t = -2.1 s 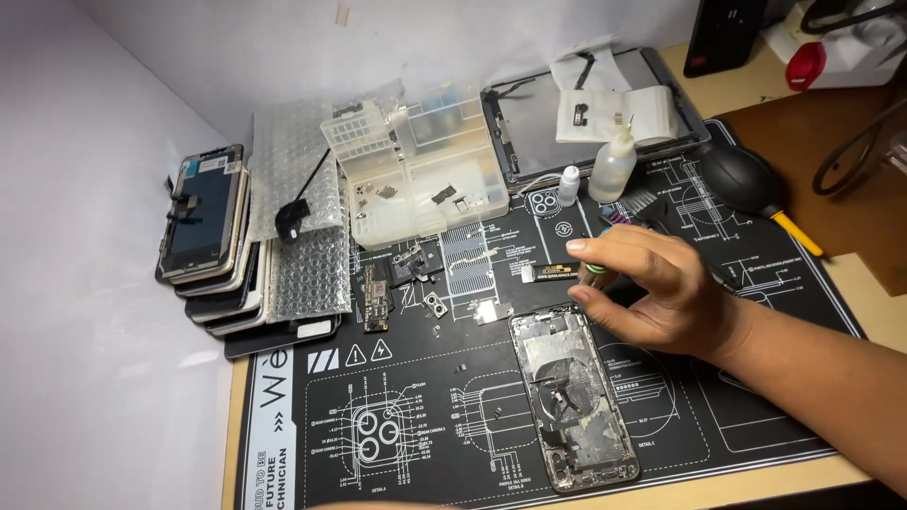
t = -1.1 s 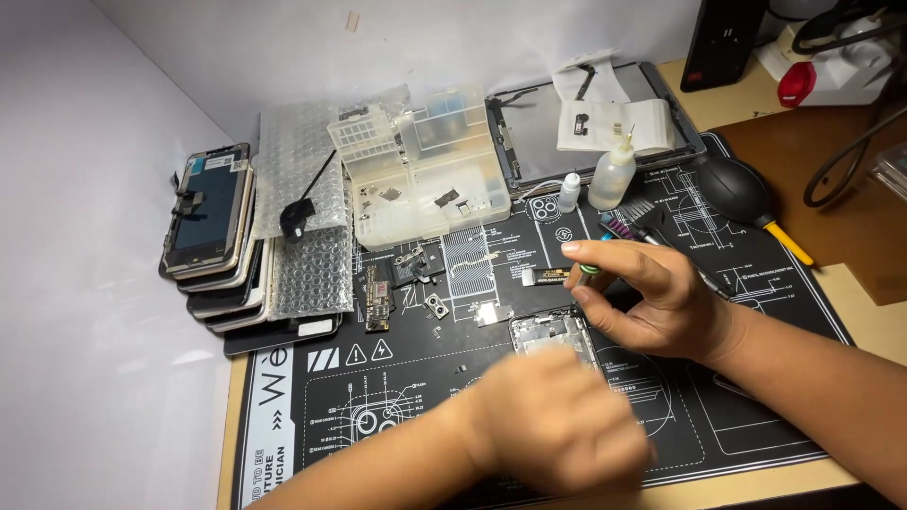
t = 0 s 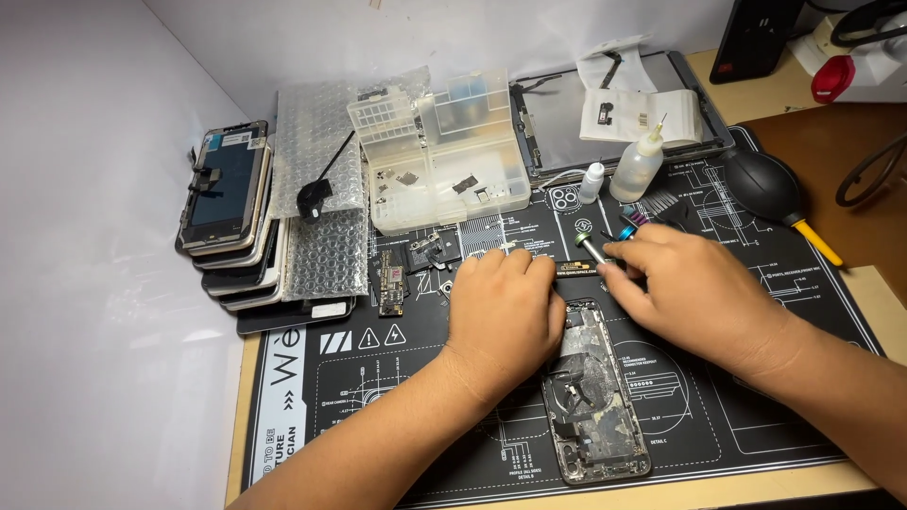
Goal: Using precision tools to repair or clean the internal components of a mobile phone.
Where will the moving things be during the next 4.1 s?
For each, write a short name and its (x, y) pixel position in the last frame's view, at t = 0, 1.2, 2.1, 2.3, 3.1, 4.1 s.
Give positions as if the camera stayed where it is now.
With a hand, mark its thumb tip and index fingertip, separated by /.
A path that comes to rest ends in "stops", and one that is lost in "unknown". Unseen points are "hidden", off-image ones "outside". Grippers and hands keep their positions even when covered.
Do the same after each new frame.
green-capped precision screwdriver: (602, 264) (590, 282) stops
red-capped precision screwdriver: hidden (657, 272) (612, 214) (597, 205) (594, 209) (620, 203)
left hand: (549, 293)/(536, 293) (583, 329)/(565, 331) (588, 334)/(563, 327) stops
right hand: (609, 272)/(607, 245) (677, 283)/(695, 285) (577, 218)/(584, 202) (568, 212)/(568, 203) (574, 212)/(569, 206) (610, 211)/(639, 151)

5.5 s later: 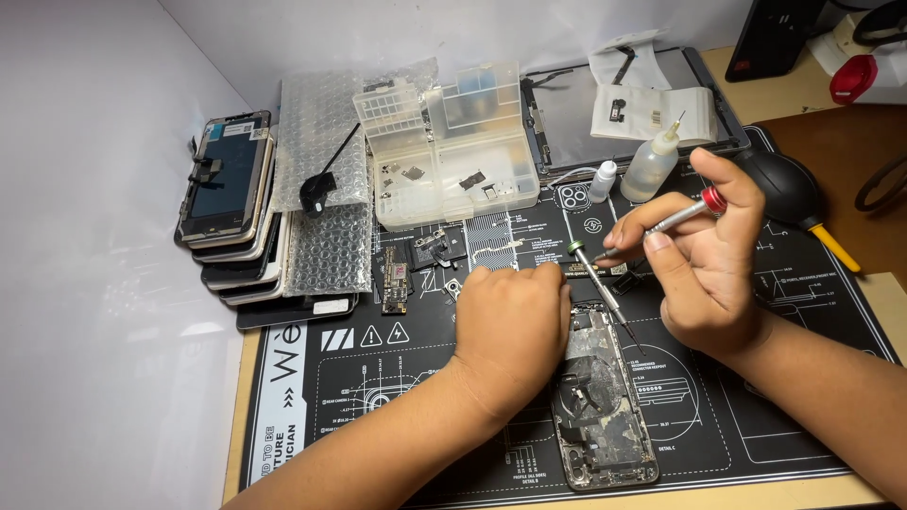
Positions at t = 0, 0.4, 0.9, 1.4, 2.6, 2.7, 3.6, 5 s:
red-capped precision screwdriver: (665, 225) (639, 238) (627, 240) (630, 241) (621, 236) stops
right hand: (655, 239)/(695, 163) (638, 251)/(656, 186) (629, 251)/(639, 188) (627, 258)/(640, 192) (610, 250)/(624, 180) (609, 246)/(623, 174) (606, 234)/(618, 165) (625, 229)/(625, 162)

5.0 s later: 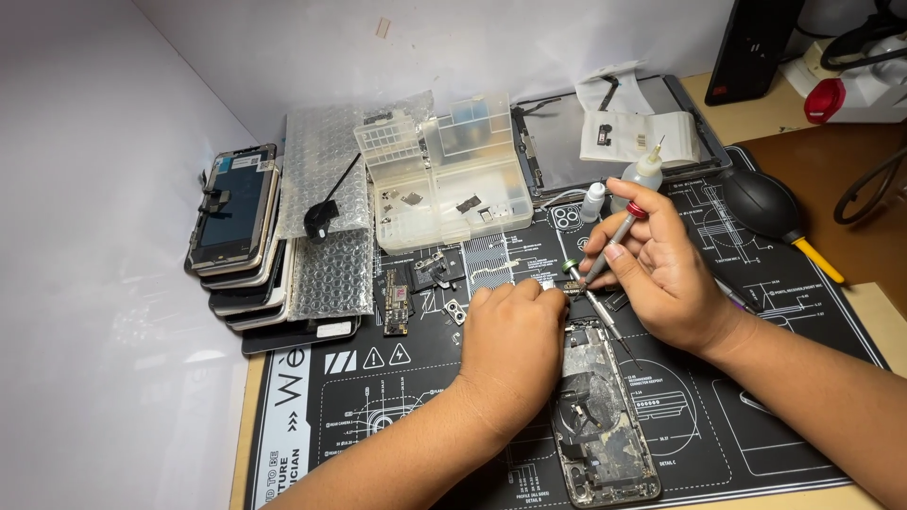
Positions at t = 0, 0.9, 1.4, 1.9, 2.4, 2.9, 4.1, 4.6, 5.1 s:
red-capped precision screwdriver: (609, 248) (614, 251) (608, 256) (605, 256) (605, 257) (623, 280) (616, 281) (613, 290) (615, 296)
left hand: (555, 306)/(555, 311) (558, 308)/(558, 313) (557, 307)/(554, 313) (554, 308)/(552, 314) (554, 309)/(553, 313) (577, 320)/(559, 319) stops
right hand: (614, 247)/(611, 184) (622, 250)/(620, 189) (607, 258)/(605, 200) (601, 261)/(598, 201) (600, 261)/(597, 201) (615, 285)/(623, 236) (608, 288)/(603, 239) (611, 297)/(599, 263) (603, 303)/(599, 269)

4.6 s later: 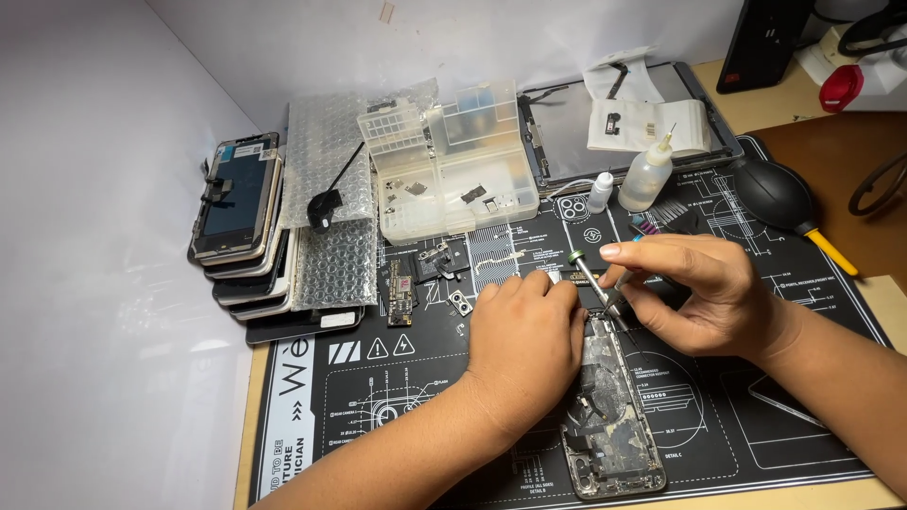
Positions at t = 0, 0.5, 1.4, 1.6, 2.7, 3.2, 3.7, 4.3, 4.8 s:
left hand: (583, 310)/(565, 311) (582, 308)/(564, 313) (566, 316)/(564, 320) (564, 318)/(565, 326) (489, 237)/(484, 248) (478, 247)/(486, 252) (475, 243)/(483, 243) (534, 266)/(520, 269) (529, 235)/(538, 232)

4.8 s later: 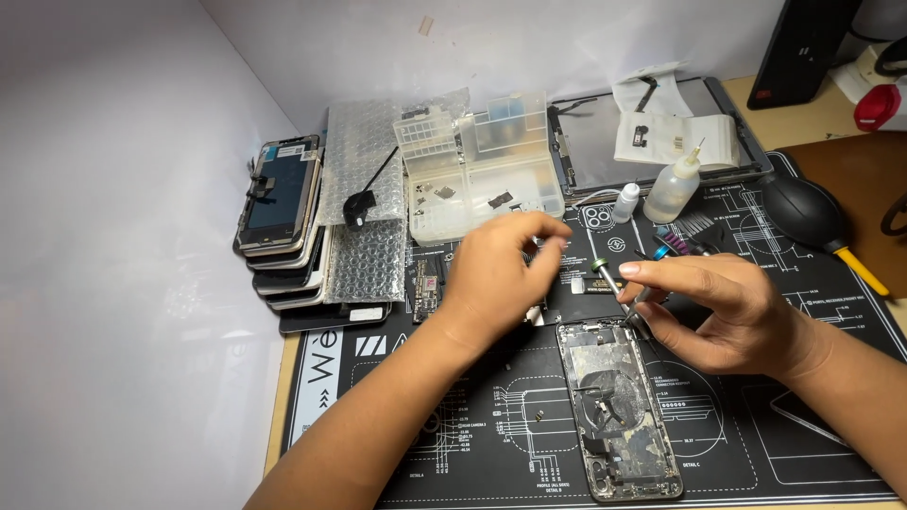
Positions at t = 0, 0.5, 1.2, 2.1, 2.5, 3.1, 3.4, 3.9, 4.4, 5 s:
red-capped precision screwdriver: (639, 296) (661, 286) (675, 299) (641, 307) (658, 317) (657, 330) (677, 306) (702, 315) (718, 344) (712, 330)
tiny metal phone component: hidden hidden (625, 274) (611, 286) (613, 297) (617, 312) (632, 280) (645, 281) (661, 293) (649, 284)
left hand: (554, 242)/(563, 239) (570, 251)/(575, 247) (617, 288)/(611, 258) (606, 297)/(601, 287) (601, 318)/(590, 313) (608, 314)/(591, 309) (622, 293)/(624, 279) (636, 297)/(637, 278) (651, 304)/(655, 294) (633, 284)/(637, 285)
right hand: (641, 311)/(628, 270) (657, 296)/(671, 262) (655, 291)/(635, 265) (624, 296)/(618, 286) (639, 313)/(627, 304) (631, 329)/(624, 310) (637, 295)/(641, 279) (661, 288)/(660, 275) (673, 304)/(678, 287) (661, 297)/(660, 283)

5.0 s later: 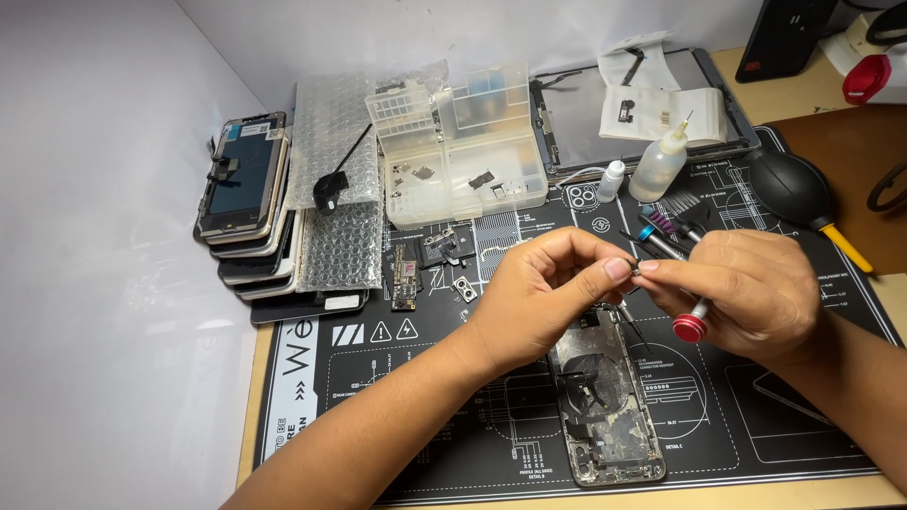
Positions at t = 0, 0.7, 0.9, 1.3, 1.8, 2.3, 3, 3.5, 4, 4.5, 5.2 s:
red-capped precision screwdriver: (699, 315) (670, 297) (675, 290) (678, 292) (684, 298) (685, 289) (646, 322) (641, 322) (649, 317) (647, 318) (657, 299)
tiny metal phone component: (635, 268) (620, 267) (623, 262) (627, 265) (621, 260) (630, 251) hidden hidden (603, 305) (603, 305) hidden
left hand: (619, 268)/(622, 270) (590, 256)/(606, 248) (594, 250)/(615, 242) (587, 236)/(590, 235) (612, 260)/(612, 247) (584, 372)/(569, 350) (606, 351)/(579, 333) (602, 289)/(591, 288) (597, 318)/(576, 304) (599, 312)/(581, 304) (598, 269)/(606, 260)
right hand: (647, 281)/(646, 267) (623, 273)/(627, 262) (618, 271)/(631, 256) (624, 282)/(626, 258) (627, 270)/(631, 257) (637, 255)/(642, 248) (620, 295)/(614, 280) (614, 292)/(615, 280) (635, 313)/(626, 312) (624, 316)/(613, 309) (614, 288)/(610, 271)

